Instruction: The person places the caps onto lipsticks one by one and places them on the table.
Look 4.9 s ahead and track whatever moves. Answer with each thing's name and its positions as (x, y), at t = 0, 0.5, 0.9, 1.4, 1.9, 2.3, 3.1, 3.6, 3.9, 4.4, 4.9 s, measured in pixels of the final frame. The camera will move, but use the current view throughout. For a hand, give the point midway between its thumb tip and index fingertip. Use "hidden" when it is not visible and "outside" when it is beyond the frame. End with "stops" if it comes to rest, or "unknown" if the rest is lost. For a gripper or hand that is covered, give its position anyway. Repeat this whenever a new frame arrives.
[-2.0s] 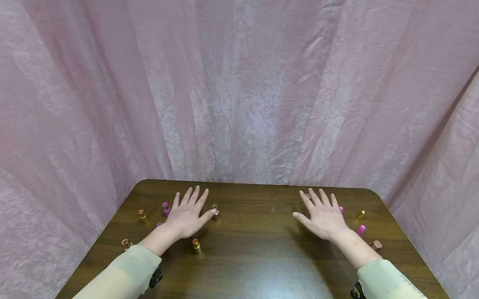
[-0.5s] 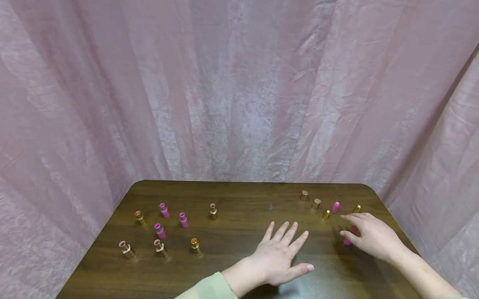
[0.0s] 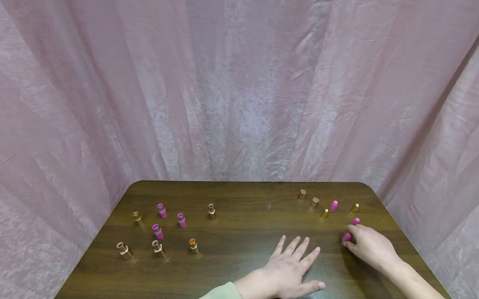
pink lipstick cap: (347, 238) (346, 237) (343, 236) (326, 235) (311, 238) (303, 239) (300, 241) stops
pink lipstick base: (158, 232) (158, 232) (158, 232) (158, 232) (158, 232) (158, 232) (158, 232) (161, 228) (162, 227) (160, 225) (173, 207)
right hand: (340, 239) (341, 240) (338, 238) (324, 236) (308, 239) (299, 240) (296, 242) stops

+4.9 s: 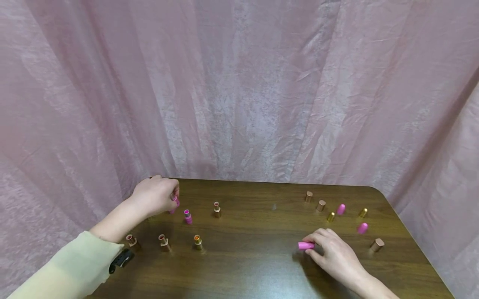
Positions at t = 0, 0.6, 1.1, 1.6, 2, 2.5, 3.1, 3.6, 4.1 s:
pink lipstick base: (176, 201) (243, 205) (247, 221) (251, 235) (253, 245) (252, 247) (252, 244) (248, 241) (246, 241)
left hand: (174, 202) (238, 206) (251, 238) (251, 246) (254, 237) (248, 249) (248, 247) (246, 242) (245, 242)

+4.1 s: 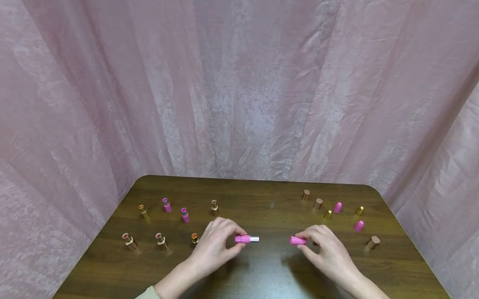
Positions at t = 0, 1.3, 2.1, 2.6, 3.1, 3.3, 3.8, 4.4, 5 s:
pink lipstick cap: (298, 241) (276, 245) (273, 247) (273, 247) (273, 247) (273, 247) (273, 246) (278, 220) (283, 203)
pink lipstick base: (245, 239) (258, 244) (258, 246) (258, 246) (258, 247) (258, 247) (266, 250) (275, 225) (282, 208)
left hand: (244, 240) (256, 245) (258, 246) (259, 247) (259, 248) (259, 249) (266, 252) (274, 225) (279, 208)
right hand: (295, 243) (271, 246) (269, 247) (269, 248) (268, 248) (269, 248) (270, 244) (292, 236) (296, 241)

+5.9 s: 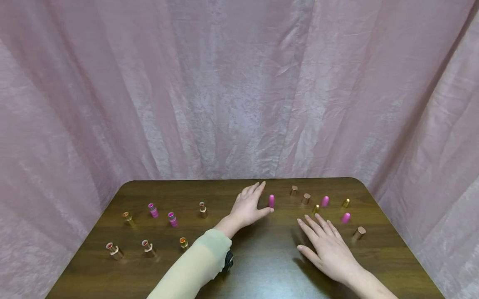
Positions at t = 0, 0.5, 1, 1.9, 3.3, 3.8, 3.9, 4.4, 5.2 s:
pink lipstick cap: (346, 218) (346, 218) (346, 218) (346, 218) (331, 215) (312, 220) (306, 221) (278, 227) (272, 228)
left hand: (266, 194) (268, 202) (286, 233) (320, 276) (304, 260) (283, 250) (274, 246) (243, 238) (178, 209)
right hand: (295, 232) (310, 226) (338, 220) (344, 214) (330, 217) (310, 220) (304, 220) (275, 227) (268, 228)

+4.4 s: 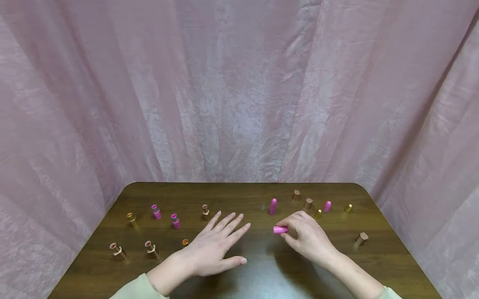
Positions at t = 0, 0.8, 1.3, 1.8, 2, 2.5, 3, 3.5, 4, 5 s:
pink lipstick cap: (281, 230) (275, 231) (275, 234) (276, 235) (277, 235) (280, 235) (286, 238) (285, 239) (286, 240) (286, 235)
pink lipstick base: (175, 221) (175, 221) (176, 221) (176, 221) (175, 215) (204, 207) (237, 231) (240, 240) (238, 239) (240, 235)
left hand: (246, 240) (181, 211) (176, 223) (175, 224) (174, 218) (201, 209) (230, 232) (234, 240) (236, 242) (238, 237)
right hand: (277, 230) (271, 232) (270, 234) (272, 235) (274, 235) (277, 235) (281, 238) (281, 240) (282, 240) (281, 236)

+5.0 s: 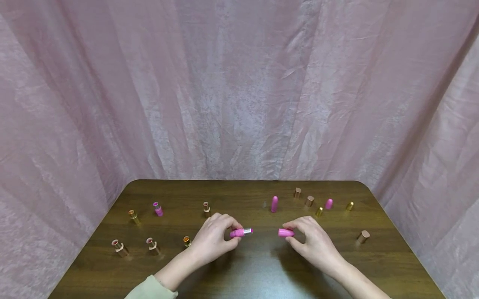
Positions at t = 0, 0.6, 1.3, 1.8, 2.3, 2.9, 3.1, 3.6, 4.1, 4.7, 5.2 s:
pink lipstick cap: (286, 233) (273, 236) (264, 239) (265, 240) (265, 241) (264, 243) (264, 244) (267, 237) (262, 211) (260, 201) (260, 201)
pink lipstick base: (240, 233) (246, 236) (249, 239) (250, 240) (250, 241) (250, 243) (250, 244) (260, 240) (260, 216) (259, 207) (260, 207)
left hand: (238, 235) (244, 237) (250, 240) (251, 241) (252, 242) (252, 244) (252, 244) (259, 239) (259, 217) (258, 207) (258, 201)
right hand: (282, 234) (270, 237) (261, 240) (261, 240) (261, 241) (260, 243) (260, 243) (264, 236) (280, 231) (281, 238) (282, 239)

